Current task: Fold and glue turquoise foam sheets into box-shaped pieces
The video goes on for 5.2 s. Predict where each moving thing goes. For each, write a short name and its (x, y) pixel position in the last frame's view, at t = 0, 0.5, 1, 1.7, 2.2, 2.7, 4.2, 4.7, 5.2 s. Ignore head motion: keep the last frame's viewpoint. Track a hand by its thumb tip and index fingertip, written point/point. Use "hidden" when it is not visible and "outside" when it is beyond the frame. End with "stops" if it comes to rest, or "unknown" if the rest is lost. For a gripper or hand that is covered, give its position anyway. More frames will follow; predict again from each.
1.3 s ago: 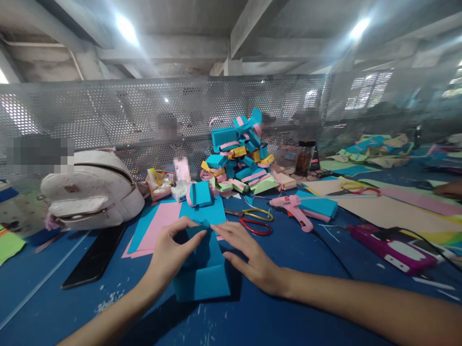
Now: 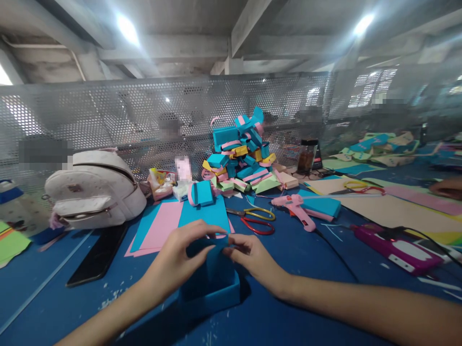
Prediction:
partly folded turquoise foam sheet: (210, 275) (207, 291) (209, 291) (214, 293) (214, 298) (209, 289) (216, 287) stops
left hand: (213, 245)/(228, 232) (218, 254)/(226, 257) (215, 252)/(226, 260) (232, 283)/(225, 263) (225, 259)/(224, 258) (222, 254)/(220, 257) (215, 239)/(213, 243) (218, 241)/(211, 249) (218, 242)/(209, 249)
right hand: (221, 249)/(220, 252) (220, 261)/(222, 270) (222, 260)/(229, 268) (222, 258)/(227, 267) (222, 262)/(229, 272) (223, 257)/(224, 263) (225, 240)/(229, 253) (226, 242)/(224, 242) (225, 243)/(222, 243)

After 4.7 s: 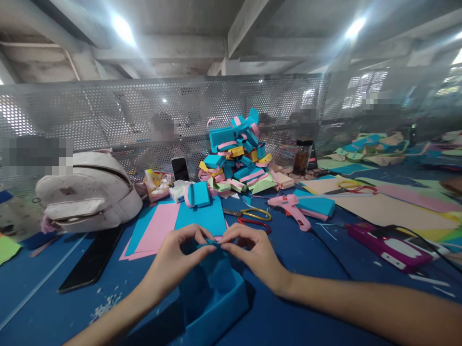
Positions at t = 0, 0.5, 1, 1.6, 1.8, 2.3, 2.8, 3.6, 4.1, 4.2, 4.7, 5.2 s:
partly folded turquoise foam sheet: (211, 288) (211, 289) (207, 285) (209, 283) (212, 284) (214, 274) (216, 274) (208, 272) (205, 280) stops
left hand: (214, 244)/(206, 252) (214, 245)/(204, 252) (207, 247)/(208, 231) (198, 226)/(201, 238) (213, 251)/(211, 250) (211, 241)/(202, 258) (213, 246)/(220, 249) (215, 246)/(213, 237) (213, 248)/(215, 253) (213, 248)/(216, 253) (209, 243)/(212, 243) (206, 235)/(208, 222)
right hand: (221, 244)/(220, 244) (221, 246)/(217, 245) (218, 244)/(216, 239) (219, 240)/(221, 239) (220, 240)/(222, 238) (224, 244)/(214, 229) (221, 242)/(218, 240) (218, 245)/(221, 249) (216, 246)/(222, 251) (217, 247)/(221, 250) (215, 247)/(219, 249) (213, 245)/(218, 248)

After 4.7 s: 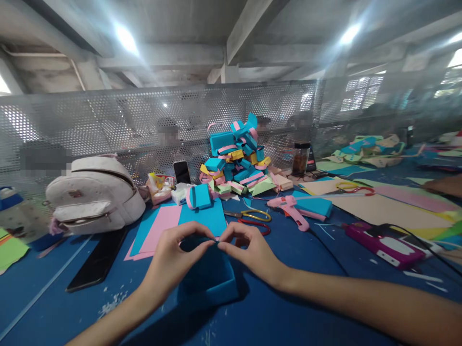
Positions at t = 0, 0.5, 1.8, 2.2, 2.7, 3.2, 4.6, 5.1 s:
partly folded turquoise foam sheet: (205, 274) (208, 273) (216, 287) (220, 283) (223, 300) (220, 296) (215, 279) (218, 283)
left hand: (211, 240)/(214, 240) (209, 232)/(210, 221) unknown
right hand: (217, 243)/(220, 245) (215, 241)/(219, 244) (210, 250)/(219, 253) (211, 245)/(220, 253) (213, 249)/(220, 255) (212, 251)/(222, 256) (219, 240)/(227, 246) (218, 240)/(223, 245)

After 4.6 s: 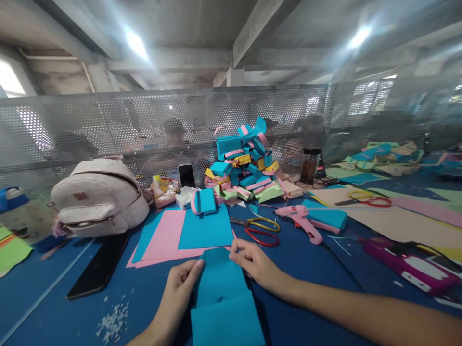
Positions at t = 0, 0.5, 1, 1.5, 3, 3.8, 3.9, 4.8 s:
partly folded turquoise foam sheet: (224, 298) (227, 302) (228, 303) (232, 298) (222, 277) (232, 308) (229, 308) (226, 303)
left hand: (207, 260)/(212, 276) (217, 269)/(220, 274) (207, 258)/(205, 283) (217, 267)/(218, 280) unknown
right hand: (228, 253)/(236, 259) (228, 253)/(231, 258) (224, 266)/(231, 260) (229, 258)/(227, 258) (219, 244)/(211, 260) (211, 263)/(210, 264) stops

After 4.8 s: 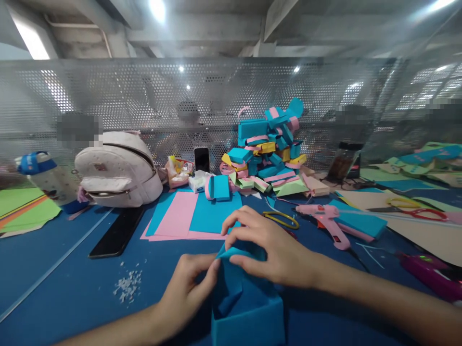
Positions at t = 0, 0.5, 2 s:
partly folded turquoise foam sheet: (245, 296) (253, 297) (235, 267)
left hand: (222, 261)/(219, 290) (229, 278)/(233, 295) (214, 239)/(204, 263)
right hand: (233, 254)/(231, 254) (232, 260)/(234, 255) (212, 185)/(211, 189)

